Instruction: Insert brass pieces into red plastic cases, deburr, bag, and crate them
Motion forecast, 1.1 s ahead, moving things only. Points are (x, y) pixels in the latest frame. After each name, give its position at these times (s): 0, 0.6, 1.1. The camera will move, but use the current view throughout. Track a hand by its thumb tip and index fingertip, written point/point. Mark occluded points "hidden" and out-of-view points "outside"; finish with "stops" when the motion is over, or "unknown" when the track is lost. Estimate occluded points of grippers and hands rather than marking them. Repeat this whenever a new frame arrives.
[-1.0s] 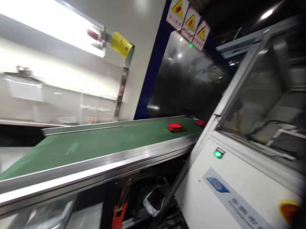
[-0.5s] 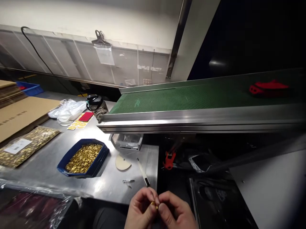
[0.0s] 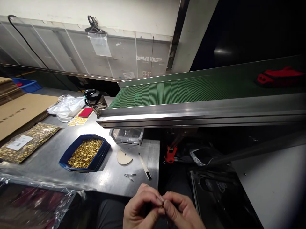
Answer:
small brass inserts: (162, 204) (168, 205) (171, 206)
left hand: (164, 209)/(161, 207) (165, 210)/(162, 209) (165, 211)/(168, 207)
right hand: (163, 203)/(157, 212) (171, 204)/(165, 207) (172, 208)/(170, 207)

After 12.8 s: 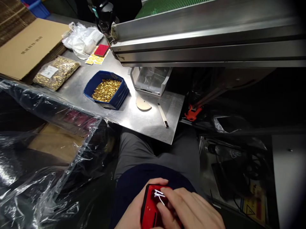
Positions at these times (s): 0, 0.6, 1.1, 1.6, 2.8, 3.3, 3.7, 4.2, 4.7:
red plastic case with black trim: (152, 207) (157, 210) (165, 208) (157, 209) (158, 203) (154, 202) (155, 204) (155, 204) (157, 213)
metal nail clipper: hidden hidden (175, 187) (161, 192) hidden hidden hidden (157, 198) (159, 194)
left hand: outside/(168, 183) outside/(171, 181) (161, 218)/(170, 183) (157, 219)/(167, 185) (160, 227)/(159, 170) outside/(157, 172) outside/(158, 172) outside/(156, 172) outside/(165, 183)

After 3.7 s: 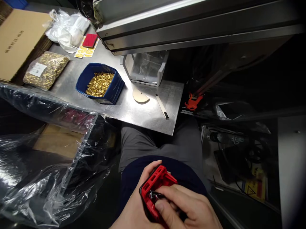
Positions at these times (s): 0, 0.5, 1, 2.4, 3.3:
red plastic case with black trim: (157, 193) (158, 193) (159, 202) (161, 207) (142, 162)
metal nail clipper: hidden (158, 189) (158, 186) (171, 166) (144, 113)
left hand: outside/(159, 163) outside/(158, 163) (161, 228)/(167, 173) outside/(178, 187) (155, 174)/(134, 140)

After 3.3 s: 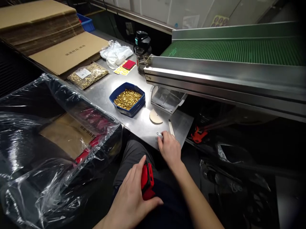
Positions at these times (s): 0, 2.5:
red plastic case with black trim: (148, 181) (162, 216)
metal nail clipper: (160, 135) (169, 136)
left hand: (157, 198)/(145, 157) outside/(168, 175)
right hand: (160, 138)/(161, 136) (183, 205)/(179, 209)

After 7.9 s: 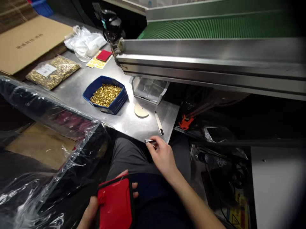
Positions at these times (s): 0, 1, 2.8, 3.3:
red plastic case with black trim: hidden (114, 174) outside outside
metal nail clipper: (151, 142) (143, 124) stops
beige half-round deburring pad: (141, 111) (150, 146) hidden hidden
right hand: (149, 143)/(149, 142) (147, 152)/(144, 150) unknown

